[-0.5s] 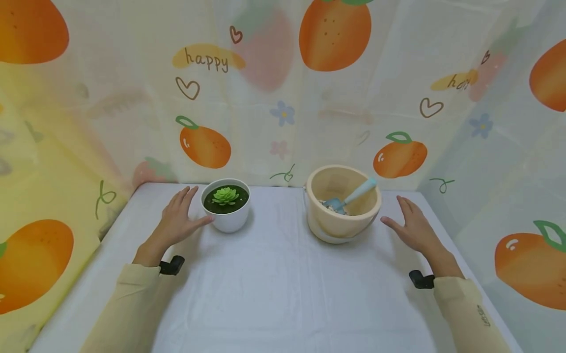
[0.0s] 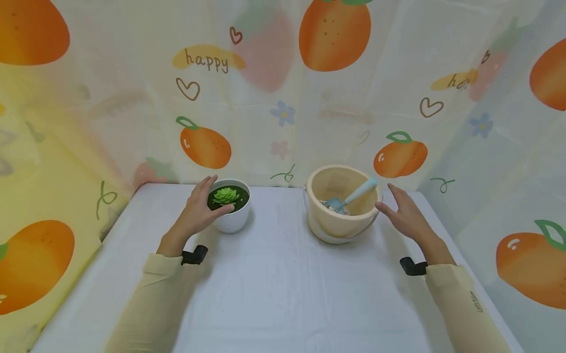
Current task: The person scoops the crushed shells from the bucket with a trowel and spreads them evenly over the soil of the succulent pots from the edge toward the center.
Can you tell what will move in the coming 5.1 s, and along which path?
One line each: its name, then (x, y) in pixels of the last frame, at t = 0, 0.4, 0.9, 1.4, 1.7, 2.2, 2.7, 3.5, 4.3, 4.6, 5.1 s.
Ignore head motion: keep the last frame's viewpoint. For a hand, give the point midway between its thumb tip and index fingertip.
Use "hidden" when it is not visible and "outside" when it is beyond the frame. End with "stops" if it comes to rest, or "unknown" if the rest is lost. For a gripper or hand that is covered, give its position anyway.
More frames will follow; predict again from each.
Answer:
left hand: (221, 191) (239, 187) (262, 184) (281, 188) (290, 190) (302, 191) (309, 190) stops
right hand: (376, 194) (369, 185) (365, 180) (362, 181) (363, 180) (366, 180) (364, 181) (348, 176) (340, 179) (339, 183) (348, 181)

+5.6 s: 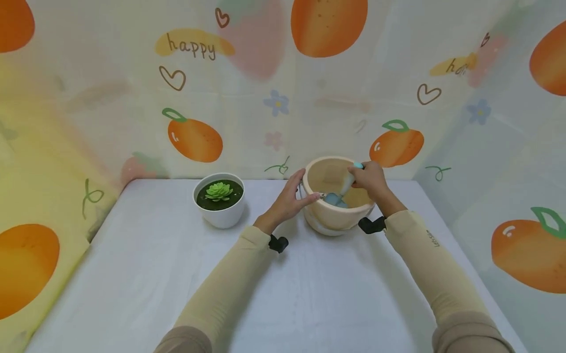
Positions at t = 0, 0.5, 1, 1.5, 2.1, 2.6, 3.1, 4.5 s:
light blue plastic trowel: (343, 188) (341, 190) (340, 188) (341, 186) (351, 178) (363, 173) (361, 176) (355, 172)
right hand: (345, 171) (342, 171) (344, 169) (352, 164) (374, 158) (387, 157) (386, 158) (381, 151)

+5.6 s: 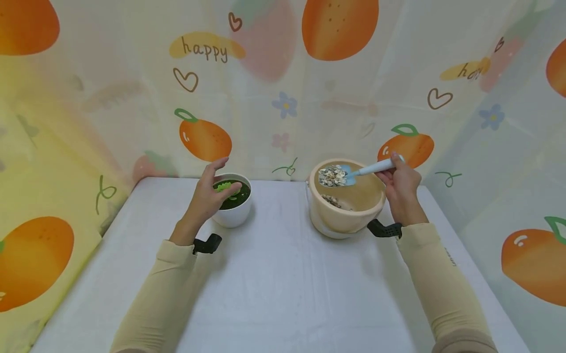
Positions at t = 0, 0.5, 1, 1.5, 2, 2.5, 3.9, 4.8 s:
light blue plastic trowel: (357, 173) (346, 169) (334, 166) (321, 164) (304, 166) (288, 168) (250, 178) (242, 177)
left hand: (231, 172) (219, 176) (212, 180) (207, 187) (207, 190) (208, 193) stops
right hand: (387, 153) (374, 148) (362, 144) (347, 144) (329, 145) (313, 145) (271, 154) (257, 155)

